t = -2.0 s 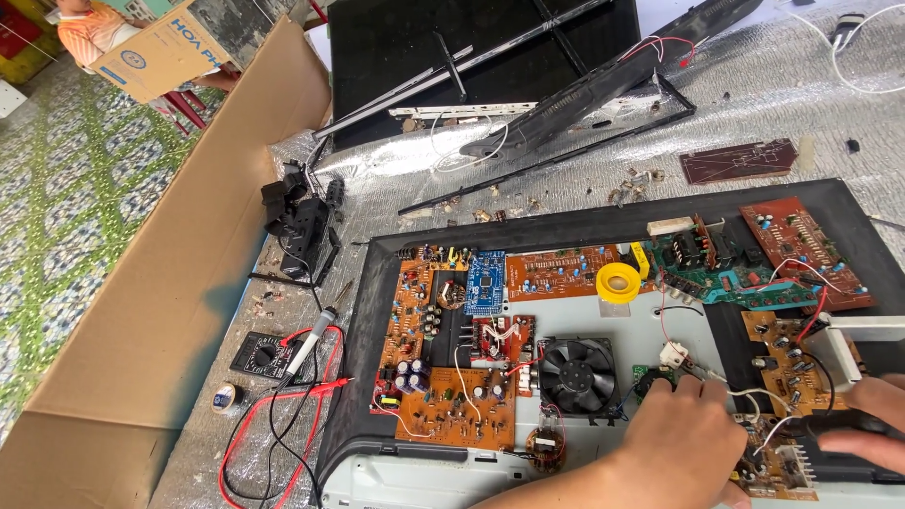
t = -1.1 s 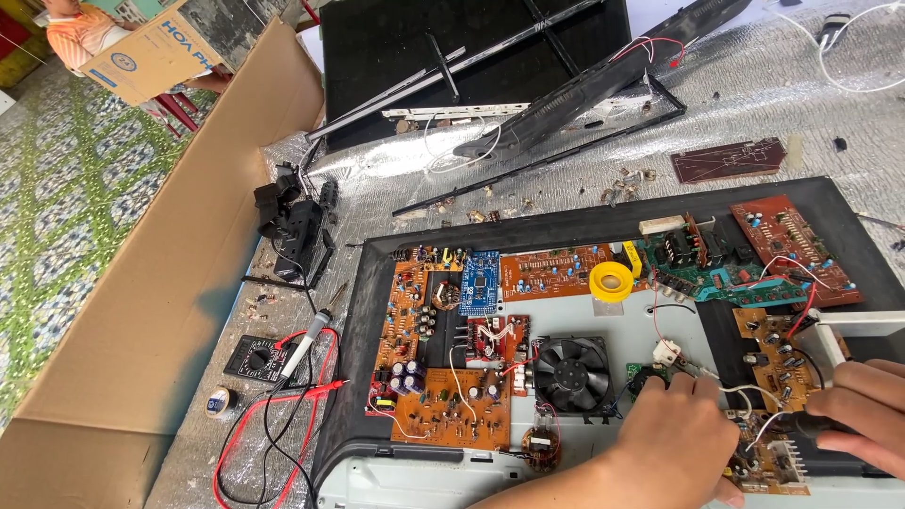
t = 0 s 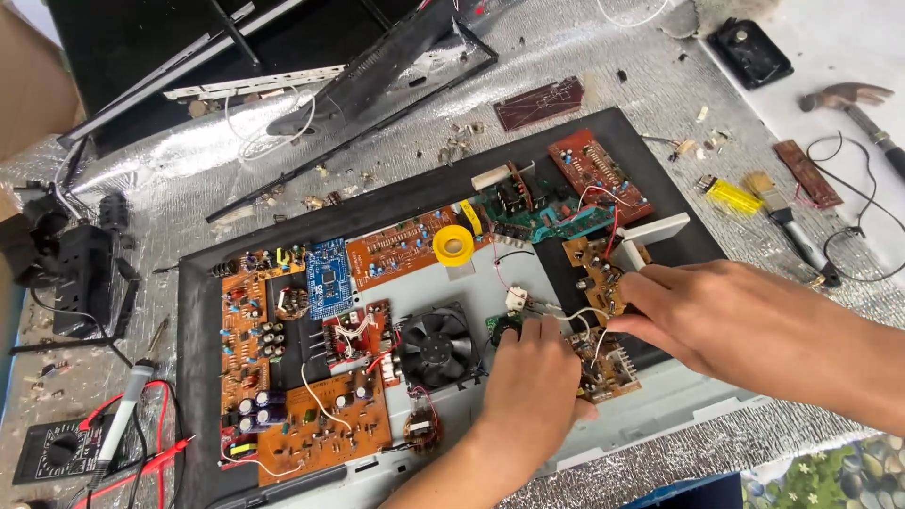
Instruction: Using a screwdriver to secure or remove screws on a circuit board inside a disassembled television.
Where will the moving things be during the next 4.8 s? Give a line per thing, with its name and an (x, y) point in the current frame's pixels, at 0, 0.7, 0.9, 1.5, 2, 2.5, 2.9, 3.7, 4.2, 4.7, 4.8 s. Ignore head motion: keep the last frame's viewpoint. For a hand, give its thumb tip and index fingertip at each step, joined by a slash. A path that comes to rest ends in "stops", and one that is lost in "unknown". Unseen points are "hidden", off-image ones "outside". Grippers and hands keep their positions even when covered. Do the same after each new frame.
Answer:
black-handled screwdriver: (617, 320) (630, 314) (622, 325) (626, 318) (637, 321) (643, 320) (641, 316) stops
right hand: (619, 345)/(651, 333) (633, 336)/(661, 317) (631, 342)/(659, 325) (636, 345)/(658, 303) (644, 346)/(675, 304) (655, 339)/(665, 301) (650, 345)/(652, 302) (643, 318)/(653, 293) (645, 321)/(624, 293) (646, 325)/(645, 294) (653, 317)/(644, 300)

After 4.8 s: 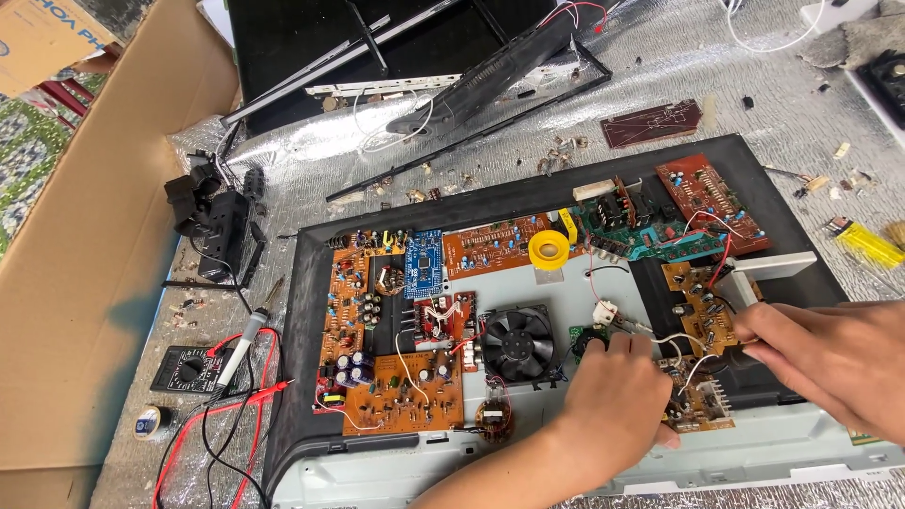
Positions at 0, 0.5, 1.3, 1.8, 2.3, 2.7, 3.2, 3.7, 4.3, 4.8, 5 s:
black-handled screwdriver: (737, 351) (739, 358) (741, 336) hidden hidden hidden (731, 318) (736, 350) (740, 364) (741, 359) (736, 358)
right hand: (757, 356)/(749, 337) (752, 375)/(769, 350) (735, 356)/(760, 337) (725, 307)/(753, 321) (798, 276)/(783, 341) (804, 278)/(771, 338) (736, 317)/(728, 310) (764, 349)/(758, 329) (767, 379)/(776, 357) (824, 372)/(785, 345) (772, 369)/(754, 344)

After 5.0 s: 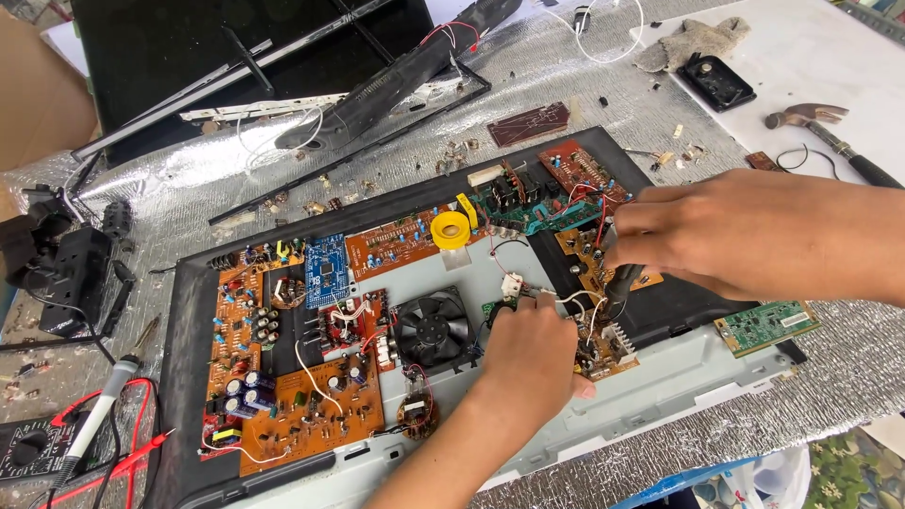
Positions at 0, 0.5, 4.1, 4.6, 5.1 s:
left hand: (597, 392)/(551, 351) (595, 390)/(554, 351) (599, 388)/(574, 340) (590, 389)/(572, 342) (595, 398)/(563, 353)
right hand: (649, 285)/(632, 269) (645, 272)/(638, 250) unknown

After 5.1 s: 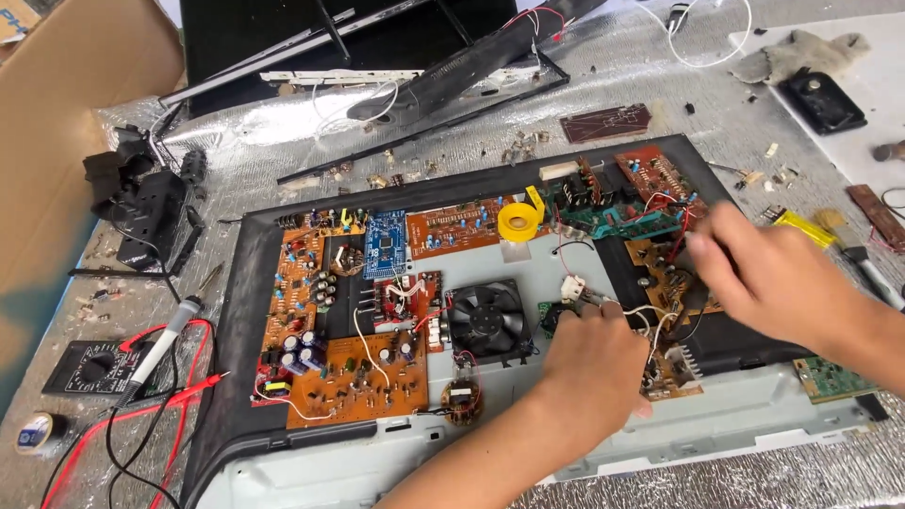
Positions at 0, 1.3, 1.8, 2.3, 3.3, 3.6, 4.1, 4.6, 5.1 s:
black-handled screwdriver: (693, 298) (694, 297) (690, 287) (693, 296) (701, 298) (702, 297) (700, 314) (717, 317) (715, 312)
left hand: (647, 413)/(618, 362) (651, 417)/(617, 360) (649, 413)/(616, 356) (648, 412)/(618, 354) (650, 414)/(613, 359) (649, 412)/(613, 358) (644, 414)/(610, 354) (644, 418)/(601, 368) (644, 418)/(602, 363)
right hand: (698, 247)/(710, 245) (712, 291)/(696, 264) (713, 271)/(687, 243) (713, 282)/(697, 253) (728, 298)/(712, 272) (727, 295)/(717, 271) (719, 306)/(734, 283) (730, 326)/(725, 296) (737, 318)/(724, 295)

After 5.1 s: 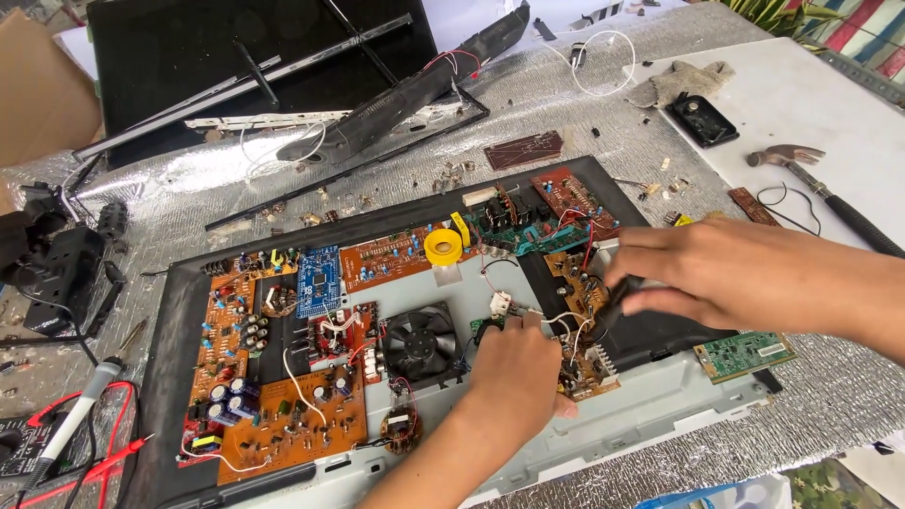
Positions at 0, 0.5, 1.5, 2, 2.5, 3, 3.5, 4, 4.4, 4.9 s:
black-handled screwdriver: (614, 307) (608, 304) (616, 306) (604, 302) (600, 305) (593, 311) (604, 302) (594, 301) (595, 307) (612, 302)
right hand: (631, 309)/(619, 291) (638, 305)/(632, 291) (645, 308)/(628, 291) (611, 313)/(623, 294) (610, 311)/(619, 296) (590, 312)/(598, 286) (618, 305)/(613, 285) (618, 303)/(606, 285) (617, 308)/(611, 287) (626, 302)/(631, 287)

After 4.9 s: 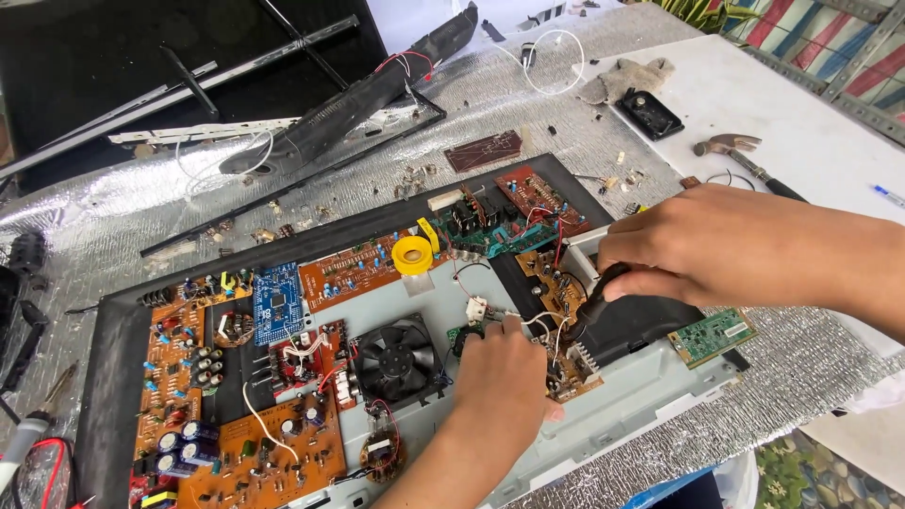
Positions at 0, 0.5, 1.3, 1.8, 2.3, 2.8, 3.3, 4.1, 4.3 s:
black-handled screwdriver: (595, 298) (586, 301) (608, 297) (590, 303) (579, 300) (582, 314) (585, 311) stops
left hand: (567, 416)/(520, 375) (563, 417)/(513, 374) (555, 418)/(505, 364) (552, 415)/(513, 371) (544, 399)/(518, 372) (554, 418)/(519, 365) (557, 417)/(518, 367) (557, 420)/(512, 374) (553, 418)/(512, 374)
right hand: (610, 297)/(613, 281) (590, 310)/(593, 290) (608, 291)/(593, 279) (595, 315)/(600, 299) (601, 281)/(574, 255) (599, 309)/(589, 285) (597, 303)/(605, 283) (601, 295)/(613, 284) (602, 293)/(576, 273)

